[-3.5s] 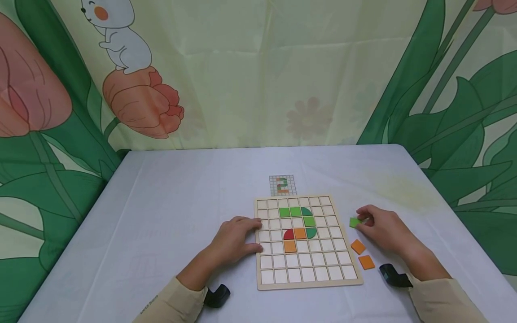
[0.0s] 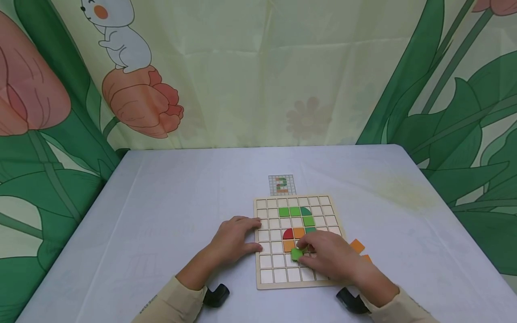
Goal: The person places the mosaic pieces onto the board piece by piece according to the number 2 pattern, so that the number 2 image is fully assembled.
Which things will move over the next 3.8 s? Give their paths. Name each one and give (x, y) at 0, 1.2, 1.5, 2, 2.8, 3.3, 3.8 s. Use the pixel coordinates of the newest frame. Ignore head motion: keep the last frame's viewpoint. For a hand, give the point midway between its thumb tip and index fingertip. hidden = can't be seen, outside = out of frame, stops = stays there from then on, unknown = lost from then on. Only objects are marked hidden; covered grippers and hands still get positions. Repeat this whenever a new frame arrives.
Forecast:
right hand: (302, 256) (297, 263) (297, 263) (296, 262) (302, 259) (319, 246) (342, 240)

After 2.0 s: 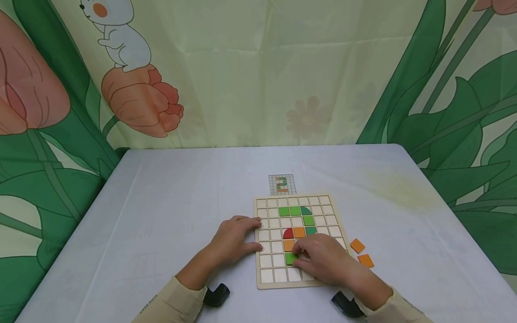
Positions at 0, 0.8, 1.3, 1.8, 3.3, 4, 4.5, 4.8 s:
orange square mosaic tile: (357, 246) (357, 246) (357, 246) (357, 246) (358, 238) (357, 235) (354, 233) (346, 234)
right hand: (296, 261) (302, 259) (319, 246) (342, 239) (361, 236) (364, 236) (360, 234) (352, 235)

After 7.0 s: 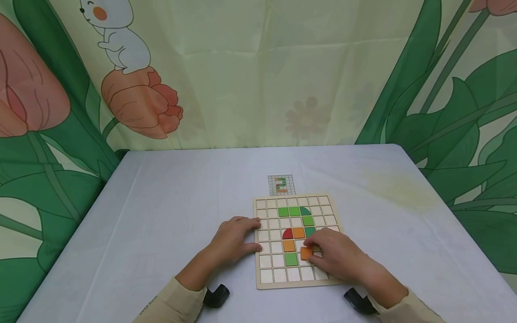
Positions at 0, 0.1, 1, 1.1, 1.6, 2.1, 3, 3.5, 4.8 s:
right hand: (310, 254) (310, 254) (308, 259) (308, 260) (308, 259) (318, 252) (349, 251) (361, 254) (364, 254)

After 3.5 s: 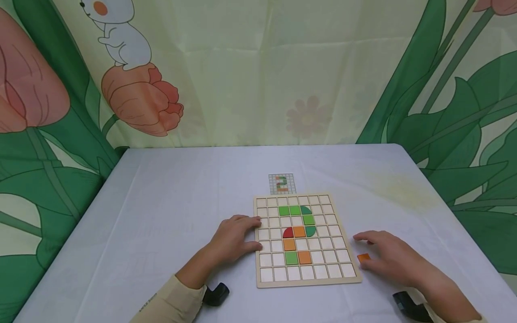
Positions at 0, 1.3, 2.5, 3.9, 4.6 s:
orange square mosaic tile: (364, 259) (364, 252) (362, 248) (330, 247) (318, 253)
right hand: (362, 253) (365, 254) (365, 251) (332, 251) (321, 256)

